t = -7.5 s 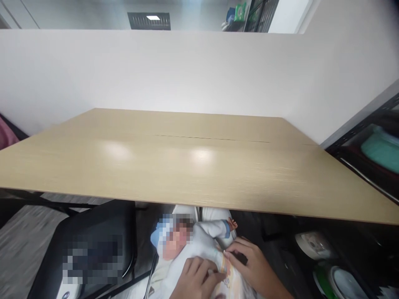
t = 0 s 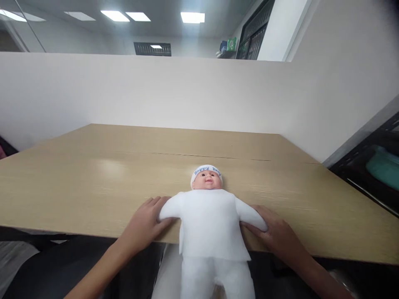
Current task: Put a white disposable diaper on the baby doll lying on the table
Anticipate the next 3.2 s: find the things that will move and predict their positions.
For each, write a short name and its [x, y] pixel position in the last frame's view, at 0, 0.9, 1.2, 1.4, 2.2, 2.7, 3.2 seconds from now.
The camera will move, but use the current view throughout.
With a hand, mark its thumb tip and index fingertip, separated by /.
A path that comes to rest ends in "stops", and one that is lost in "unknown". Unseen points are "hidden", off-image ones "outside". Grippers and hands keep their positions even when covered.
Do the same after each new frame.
baby doll in white outfit: [212, 241] [201, 166] [201, 162] stops
left hand: [174, 215]/[175, 203] [180, 161]/[178, 156] [182, 157]/[179, 151] [178, 159]/[175, 151] [167, 159]/[166, 155] stops
right hand: [245, 221]/[244, 213] [222, 164]/[222, 162] [220, 159]/[220, 158] [224, 163]/[226, 155] [231, 165]/[233, 160] [231, 163]/[233, 160] unknown

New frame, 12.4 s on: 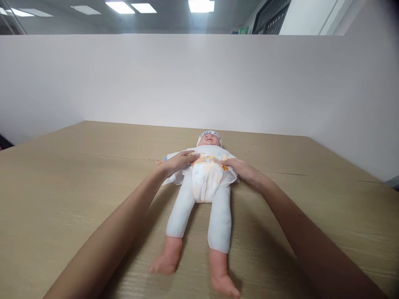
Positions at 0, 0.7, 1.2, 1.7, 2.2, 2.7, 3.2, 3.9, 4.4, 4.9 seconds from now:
white disposable diaper: [206, 179] [202, 179] [203, 192] [205, 196] [205, 193] stops
left hand: [204, 155]/[196, 164] [199, 154]/[200, 164] [197, 161]/[191, 167] [234, 186]/[230, 182] [224, 174]/[225, 171] [230, 191]/[224, 172] stops
right hand: [219, 162]/[217, 168] [210, 169]/[202, 157] [222, 185]/[217, 166] [235, 187]/[239, 191] [237, 189]/[243, 191] [234, 190]/[240, 191] [238, 185]/[247, 197] unknown

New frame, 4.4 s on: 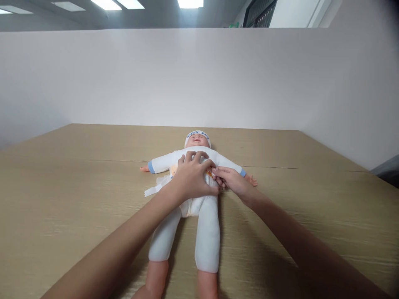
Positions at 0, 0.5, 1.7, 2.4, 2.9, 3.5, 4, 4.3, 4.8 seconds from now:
left hand: [218, 189]/[215, 170] [217, 189]/[215, 172] [161, 185]/[153, 189] [154, 172]/[145, 185] [166, 162]/[158, 175] [178, 160]/[180, 172] [179, 164]/[176, 172] [180, 164]/[177, 169] [182, 218]/[182, 220]
right hand: [209, 167]/[217, 180] [213, 169]/[212, 176] [165, 184]/[163, 183] [173, 173]/[165, 180] unknown

